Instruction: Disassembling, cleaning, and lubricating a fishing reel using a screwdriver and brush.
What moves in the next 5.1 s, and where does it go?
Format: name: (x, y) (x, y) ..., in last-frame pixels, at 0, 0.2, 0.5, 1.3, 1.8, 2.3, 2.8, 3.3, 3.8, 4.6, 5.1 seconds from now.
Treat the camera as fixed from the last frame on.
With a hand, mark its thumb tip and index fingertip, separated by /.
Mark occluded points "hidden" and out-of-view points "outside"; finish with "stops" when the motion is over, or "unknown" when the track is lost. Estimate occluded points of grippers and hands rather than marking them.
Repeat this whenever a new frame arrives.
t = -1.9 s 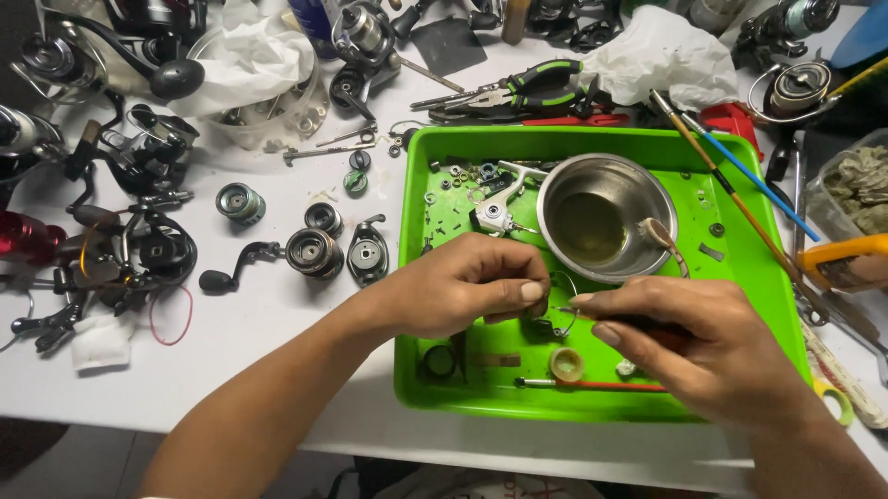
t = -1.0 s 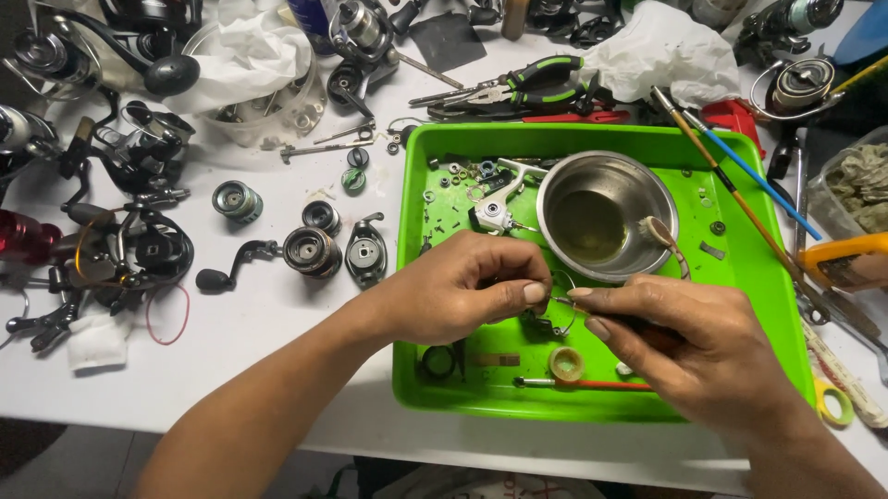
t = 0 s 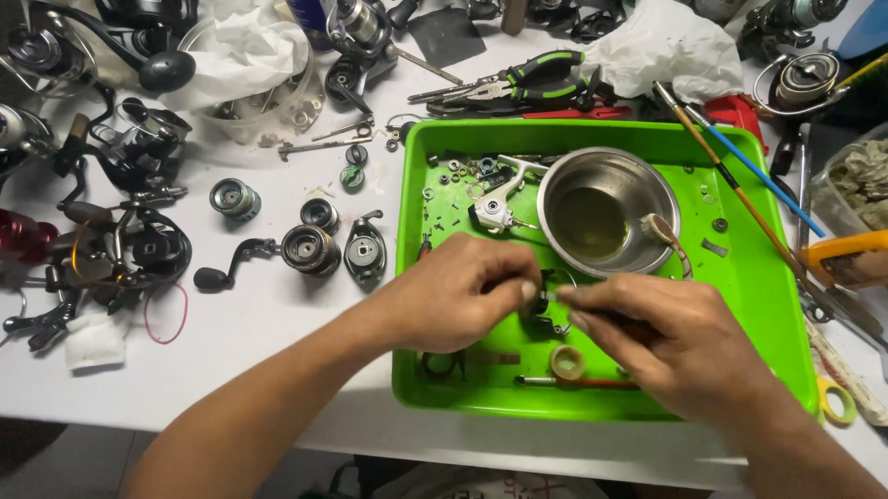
black and orange screwdriver: (631, 323) (631, 332) (626, 308) (639, 338) (640, 322) (644, 321) (639, 319) (623, 304) (625, 304) (640, 315) (641, 323)
tiny metal reel part: (542, 294) (543, 316) (545, 271) (552, 344) (555, 308) (561, 304) hidden hidden hidden hidden (562, 309)
left hand: (529, 289)/(522, 306) (524, 313)/(515, 322) (535, 270)/(535, 287) (546, 341)/(535, 355) (546, 300)/(547, 315) (512, 301)/(552, 304) (524, 309)/(533, 308) (527, 288)/(527, 284) (528, 289)/(525, 290) (534, 305)/(538, 299) (543, 308)/(555, 310)
right hand: (573, 325)/(561, 305) (576, 337)/(559, 319) (575, 313)/(567, 285) (600, 358)/(577, 344) (600, 336)/(590, 309) (602, 327)/(587, 311) (590, 327)/(582, 313) (575, 307)/(570, 296) (578, 302)/(575, 299) (587, 316)/(584, 322) (594, 326)/(589, 331)

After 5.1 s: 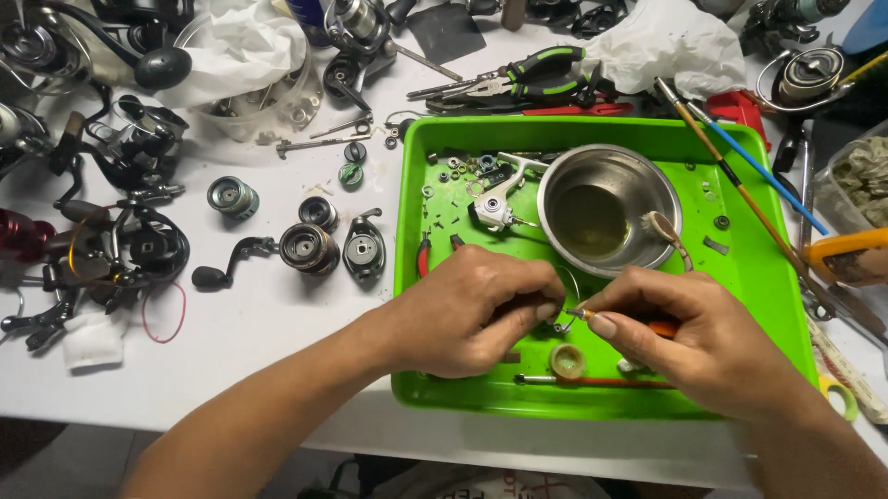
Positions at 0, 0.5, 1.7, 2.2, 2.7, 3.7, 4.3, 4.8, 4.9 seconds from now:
black and orange screwdriver: (641, 324) (650, 329) (652, 333) (643, 336) (618, 325) (617, 345) (685, 317) (640, 355) (640, 369)
tiny metal reel part: (562, 310) (568, 321) (570, 327) (566, 309) (554, 282) (546, 319) hidden hidden hidden
left hand: (544, 309)/(555, 312) (558, 321)/(562, 326) (560, 319)/(562, 337) (556, 303)/(554, 320) (544, 281)/(547, 294) (530, 318)/(518, 328) (536, 288)/(539, 296) (545, 260)/(550, 253) (555, 263)/(557, 258)
right hand: (594, 327)/(589, 333) (603, 333)/(595, 337) (607, 343)/(594, 331) (600, 331)/(595, 310) (583, 310)/(583, 291) (570, 337)/(572, 324) (653, 337)/(649, 305) (617, 359)/(625, 331) (653, 349)/(664, 314)

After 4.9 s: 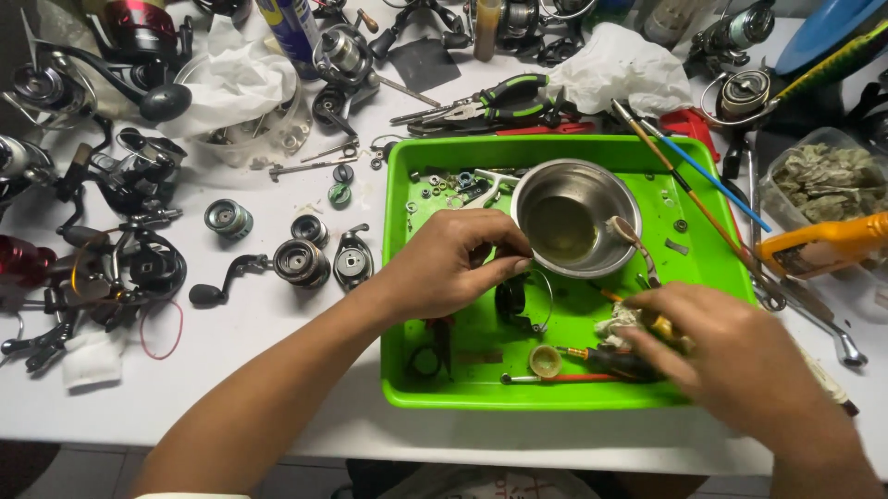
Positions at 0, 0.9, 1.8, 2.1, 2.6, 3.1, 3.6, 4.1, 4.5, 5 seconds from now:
long yellow-handled paintbrush: (692, 195) (713, 146) outside (758, 145) (754, 204) (749, 255) (749, 254) (749, 251) (742, 254) (735, 257)
left hand: (527, 265)/(529, 260) (575, 226)/(550, 234) (566, 189)/(567, 193) (555, 177)/(566, 174) (559, 202)/(567, 197) (560, 210)/(566, 202) (561, 209)/(567, 202) (560, 209)/(569, 202) (560, 213)/(567, 203) (557, 206)/(557, 201)
right hand: (626, 343)/(634, 310) (709, 174)/(724, 154) (858, 206)/(862, 160) (669, 190)/(654, 185) (664, 215)/(665, 206) (654, 229)/(634, 222) (656, 226)/(633, 220) (655, 225)/(631, 220) (653, 229)/(629, 224) (614, 251)/(610, 240)

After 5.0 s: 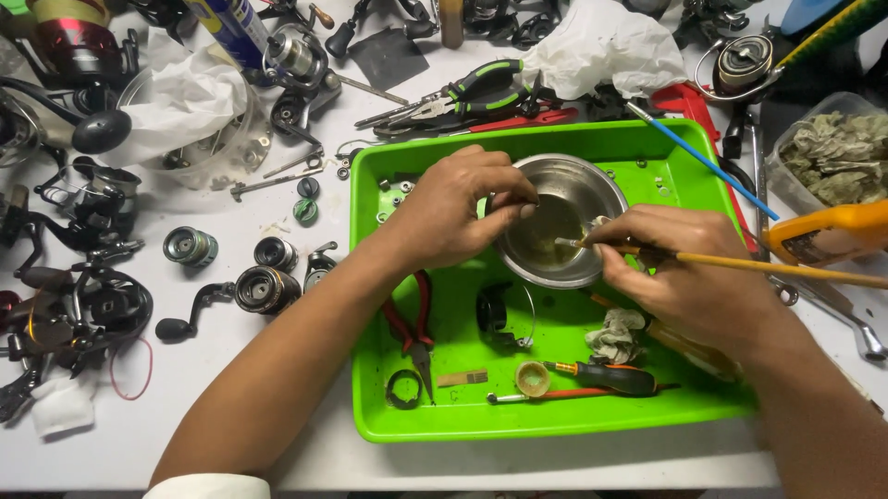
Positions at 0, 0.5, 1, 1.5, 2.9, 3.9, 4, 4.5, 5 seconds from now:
long yellow-handled paintbrush: (728, 263) (727, 260) (730, 242) (739, 285) (734, 280) (747, 257) (748, 258) (773, 260) (769, 263)
left hand: (531, 211)/(533, 204) (530, 222)/(535, 206) (529, 219)/(533, 206) (532, 222)/(544, 209) (530, 226)/(545, 213) (535, 209)/(538, 212) (532, 220)/(530, 219) (540, 237)/(525, 232) (535, 225)/(531, 223)
right hand: (597, 256)/(592, 244) (597, 257)/(592, 245) (610, 228)/(611, 230) (613, 251)/(601, 237) (611, 248)/(596, 235) (619, 229)/(619, 228) (619, 230)/(619, 228) (643, 225)/(637, 227) (645, 224)/(637, 224)

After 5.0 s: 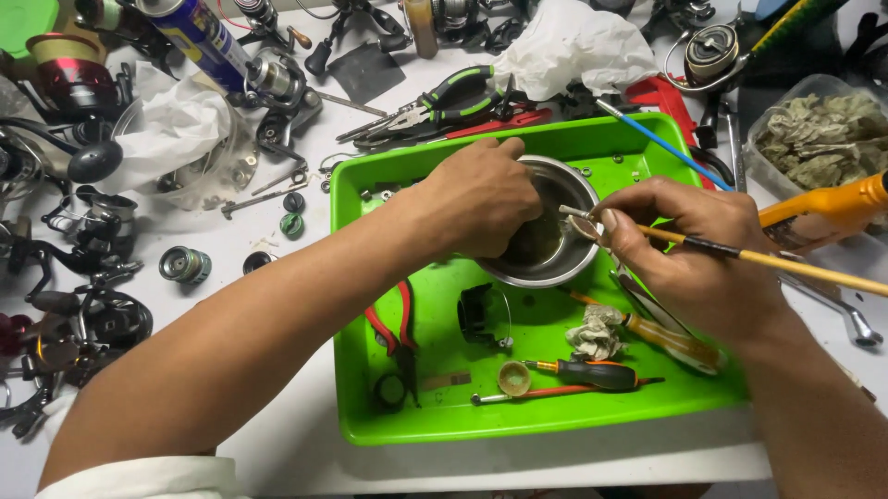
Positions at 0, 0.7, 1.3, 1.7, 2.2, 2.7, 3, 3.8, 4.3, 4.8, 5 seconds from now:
long yellow-handled paintbrush: (728, 251) (680, 272) (701, 260) (702, 259) (708, 261) (693, 274) (697, 274) (699, 270) (714, 256) (705, 262) (705, 267)
right hand: (607, 219)/(601, 219) (548, 259)/(543, 251) (589, 235)/(570, 232) (588, 235)/(571, 232) (594, 232)/(572, 237) (584, 244)/(558, 243) (587, 242)/(561, 244) (587, 244)/(562, 243) (600, 227)/(577, 227) (593, 232)/(572, 233) (591, 235)/(570, 236)

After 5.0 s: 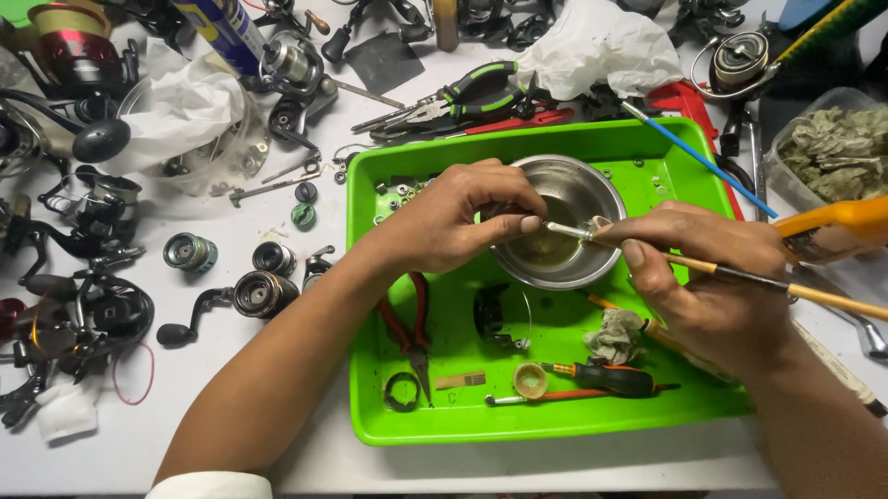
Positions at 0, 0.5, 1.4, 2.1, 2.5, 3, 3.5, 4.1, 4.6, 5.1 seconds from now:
long yellow-handled paintbrush: (749, 277) (756, 288) (744, 290) (763, 297) (743, 316) (738, 317) (740, 320) (738, 329) (757, 304) (762, 300)
right hand: (628, 239)/(604, 239) (634, 239)/(602, 233) (624, 247)/(589, 247) (647, 244)/(610, 238) (624, 264)/(588, 252) (628, 258)/(581, 254) (625, 264)/(582, 254) (630, 271)/(581, 257) (642, 256)/(600, 249) (645, 254)/(604, 258)

